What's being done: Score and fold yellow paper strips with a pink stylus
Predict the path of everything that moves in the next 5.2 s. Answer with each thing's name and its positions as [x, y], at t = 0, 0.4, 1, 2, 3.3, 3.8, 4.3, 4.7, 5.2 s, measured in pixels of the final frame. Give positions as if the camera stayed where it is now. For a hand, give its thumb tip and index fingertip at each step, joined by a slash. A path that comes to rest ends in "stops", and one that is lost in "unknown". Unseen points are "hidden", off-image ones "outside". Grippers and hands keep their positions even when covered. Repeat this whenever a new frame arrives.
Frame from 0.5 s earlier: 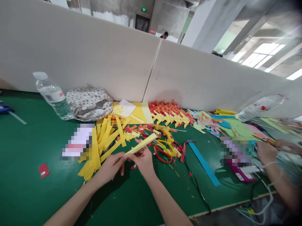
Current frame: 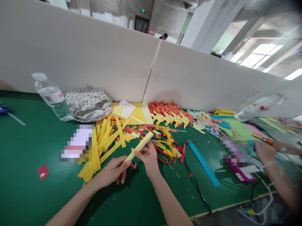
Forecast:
pale yellow paper strip: [135, 151] [130, 164] [122, 184] [142, 150] [143, 152] [130, 162] [122, 171] [114, 180] [113, 179]
right hand: [133, 153]/[142, 139] [136, 149]/[144, 138] [133, 152]/[140, 138] [144, 144]/[153, 135] [143, 144]/[152, 135] [136, 147]/[141, 137] [142, 145]/[146, 137] [130, 156]/[136, 145] [134, 151]/[137, 141]

